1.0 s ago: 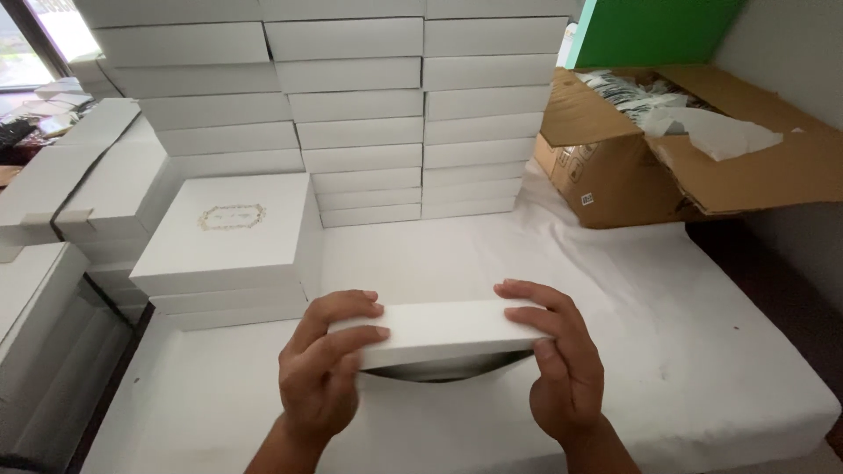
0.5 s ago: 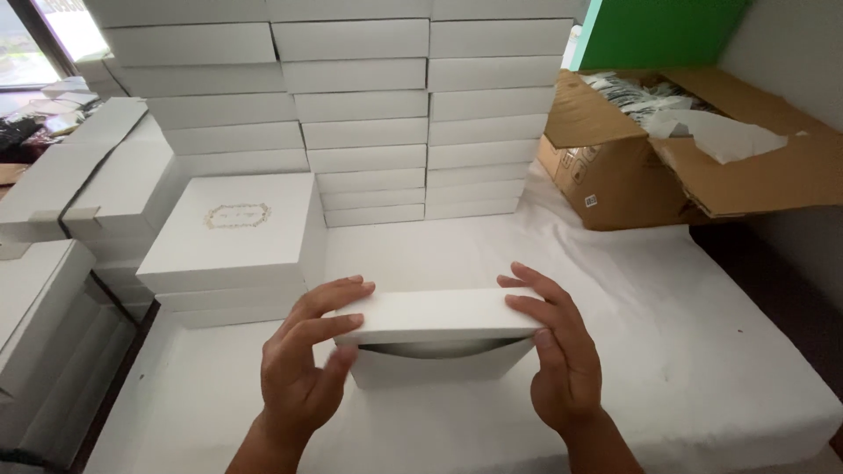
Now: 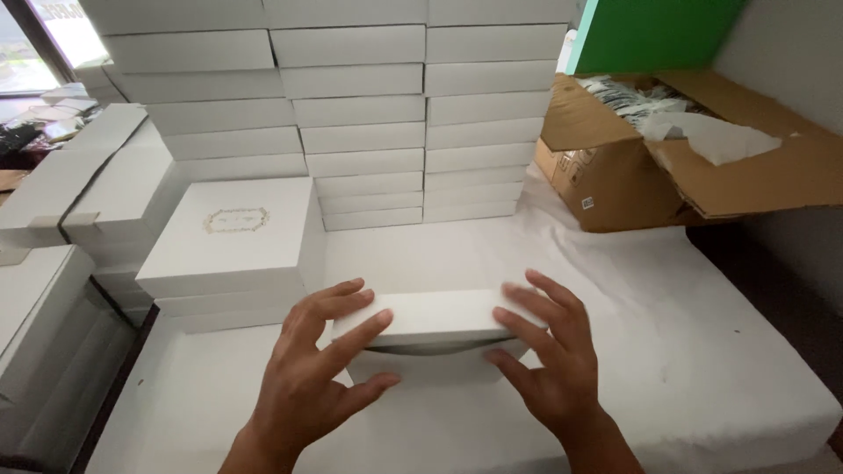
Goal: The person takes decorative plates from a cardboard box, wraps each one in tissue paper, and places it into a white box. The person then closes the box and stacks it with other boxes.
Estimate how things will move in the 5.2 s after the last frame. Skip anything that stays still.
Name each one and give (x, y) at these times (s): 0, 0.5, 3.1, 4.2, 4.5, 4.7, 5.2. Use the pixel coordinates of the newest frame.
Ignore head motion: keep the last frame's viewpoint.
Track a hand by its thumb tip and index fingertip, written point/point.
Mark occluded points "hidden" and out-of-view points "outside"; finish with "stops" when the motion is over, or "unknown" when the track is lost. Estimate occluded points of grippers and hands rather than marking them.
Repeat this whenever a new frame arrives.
white box with gold emblem: (429, 336) (427, 340) (441, 395) (700, 318) (784, 318) (800, 330) (794, 322)
left hand: (400, 368)/(386, 320) (405, 354)/(401, 328) (401, 460)/(354, 406) (709, 368)/(661, 348) (643, 390)/(646, 381) (533, 329)/(536, 324) (513, 327)/(517, 328)
right hand: (489, 346)/(500, 314) (453, 354)/(449, 329) (483, 450)/(500, 380) (757, 355)/(756, 344) outside/(826, 328) outside (835, 298)/outside

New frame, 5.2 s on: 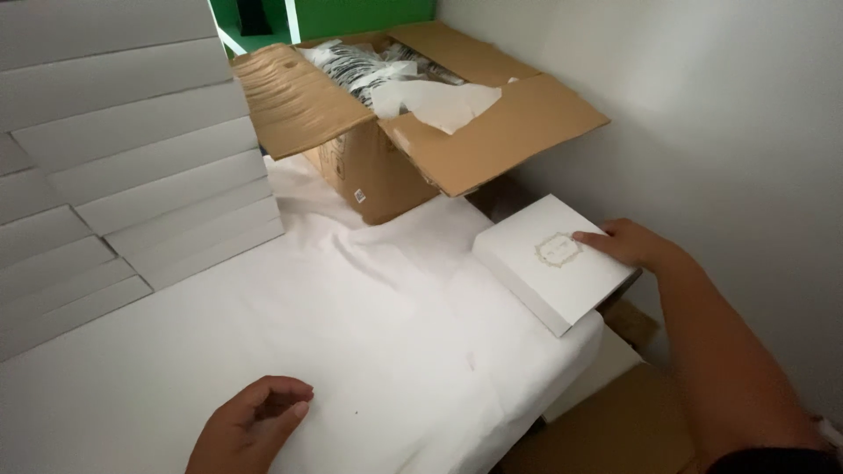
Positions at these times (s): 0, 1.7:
left hand: (300, 407)/(308, 401) outside
right hand: (572, 233)/(589, 253) outside

